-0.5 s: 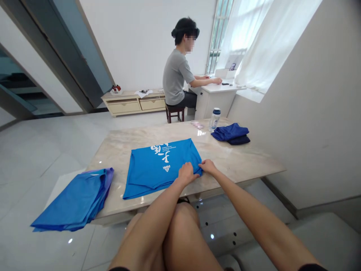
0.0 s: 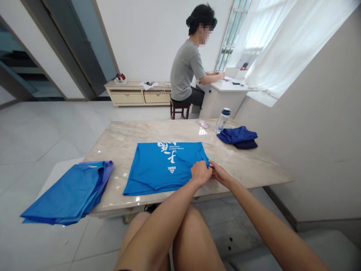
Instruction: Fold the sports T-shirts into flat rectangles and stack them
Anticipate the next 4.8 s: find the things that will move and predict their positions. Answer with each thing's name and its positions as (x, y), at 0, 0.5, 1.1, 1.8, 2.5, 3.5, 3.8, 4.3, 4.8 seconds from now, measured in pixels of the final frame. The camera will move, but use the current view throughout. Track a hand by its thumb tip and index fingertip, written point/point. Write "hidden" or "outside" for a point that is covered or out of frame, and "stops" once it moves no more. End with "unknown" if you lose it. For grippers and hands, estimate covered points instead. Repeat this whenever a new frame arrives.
bright blue PEAK sports T-shirt: (166, 167) (166, 173) (158, 173) (154, 172) (156, 175) (157, 173) (157, 164) (162, 156) (163, 161)
left hand: (208, 168)/(207, 168) (204, 178)/(203, 175) (146, 175)/(145, 174) (130, 179)/(130, 184) unknown
right hand: (208, 159)/(206, 167) (199, 148)/(201, 151) (161, 142)/(164, 144) (156, 139)/(156, 145) (170, 181)/(173, 180) (171, 164)/(176, 164) (175, 149)/(179, 151) (187, 136)/(188, 139) (180, 137)/(182, 140)

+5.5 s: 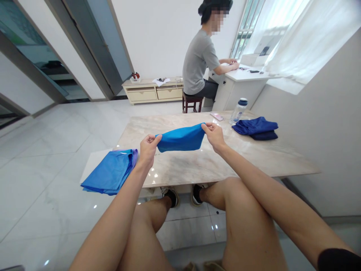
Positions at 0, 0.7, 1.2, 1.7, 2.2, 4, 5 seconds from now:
bright blue PEAK sports T-shirt: (181, 139) (175, 145) (177, 146) (181, 166) (181, 165) (112, 167) (107, 159)
left hand: (162, 135)/(154, 141) (158, 143)/(153, 138) (161, 145)/(154, 145) (163, 156)/(156, 153) (171, 166)/(165, 169) (99, 190)/(93, 197) (94, 133)/(86, 136)
right hand: (200, 123)/(202, 126) (196, 130)/(196, 129) (199, 130)/(199, 130) (196, 146)/(196, 143) (196, 166)/(202, 162) (186, 161)/(189, 163) (177, 159)/(178, 161)

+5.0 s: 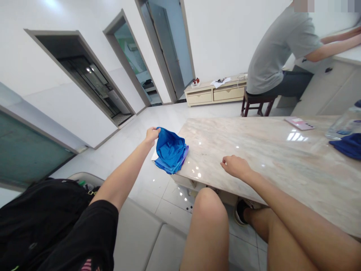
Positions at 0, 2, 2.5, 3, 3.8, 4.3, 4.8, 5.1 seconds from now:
bright blue PEAK sports T-shirt: (170, 147) (235, 135) (332, 186) (269, 129) (241, 168) (237, 167) (234, 173) (235, 171)
left hand: (165, 128)/(161, 130) (83, 65)/(84, 71) (180, 145)/(171, 147) (246, 174)/(246, 174) (202, 161)/(199, 158) (196, 164)/(196, 165) (199, 175)/(199, 174) (211, 150)/(210, 147)

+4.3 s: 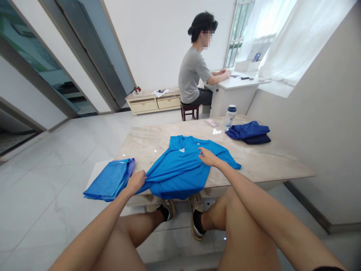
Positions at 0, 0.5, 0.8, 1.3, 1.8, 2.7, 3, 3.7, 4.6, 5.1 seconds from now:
bright blue PEAK sports T-shirt: (182, 167) (180, 174) (182, 170) (183, 170) (180, 172) (181, 197) (180, 191) (180, 162) (178, 159) (178, 159)
left hand: (146, 178)/(145, 179) (149, 189)/(149, 188) (159, 158)/(158, 155) (164, 150)/(160, 150) (157, 153)/(152, 154) (113, 178)/(118, 173) (114, 170)/(118, 169) (128, 147)/(128, 148) (164, 160)/(162, 154) (163, 174)/(160, 166)

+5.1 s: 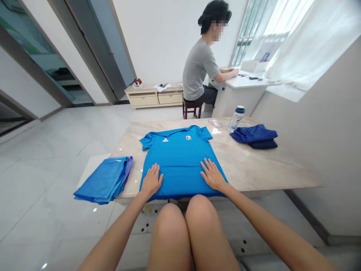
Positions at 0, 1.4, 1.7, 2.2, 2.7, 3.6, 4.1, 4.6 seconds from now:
bright blue PEAK sports T-shirt: (180, 160) (183, 169) (184, 179) (184, 176) (184, 176) (183, 172) (182, 175) (181, 175)
left hand: (162, 176)/(160, 167) (145, 205)/(142, 209) (146, 227)/(144, 228) (166, 176)/(169, 171) (169, 152)/(166, 145) (167, 172)/(166, 163) (167, 176)/(166, 167) (165, 175)/(166, 168)
right hand: (201, 173)/(200, 163) (226, 200)/(228, 205) (233, 219)/(233, 221) (206, 168)/(201, 162) (196, 149)/(198, 142) (234, 166)/(234, 171) (229, 157)/(234, 158) unknown

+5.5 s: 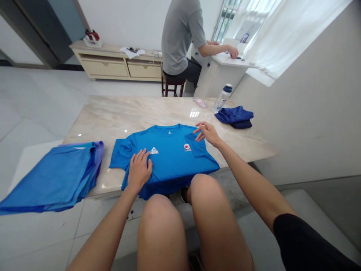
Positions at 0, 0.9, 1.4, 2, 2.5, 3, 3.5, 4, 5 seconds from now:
bright blue PEAK sports T-shirt: (168, 158) (165, 157) (165, 158) (172, 157) (172, 157) (173, 157) (177, 157) (186, 156) (174, 153)
left hand: (149, 160)/(150, 153) (149, 160)/(150, 153) (149, 160)/(150, 152) (149, 160)/(146, 150) (144, 160)/(145, 153) (113, 147)/(105, 149) (109, 148)/(109, 151) (123, 139)/(119, 142) (147, 130)/(141, 134)
right hand: (197, 125)/(197, 127) (188, 142)/(189, 144) (189, 142)/(187, 139) (190, 146)/(187, 138) (209, 143)/(210, 137) (209, 144)/(210, 137) (210, 144)/(210, 135) (210, 143)/(210, 137) (188, 130)/(190, 126)

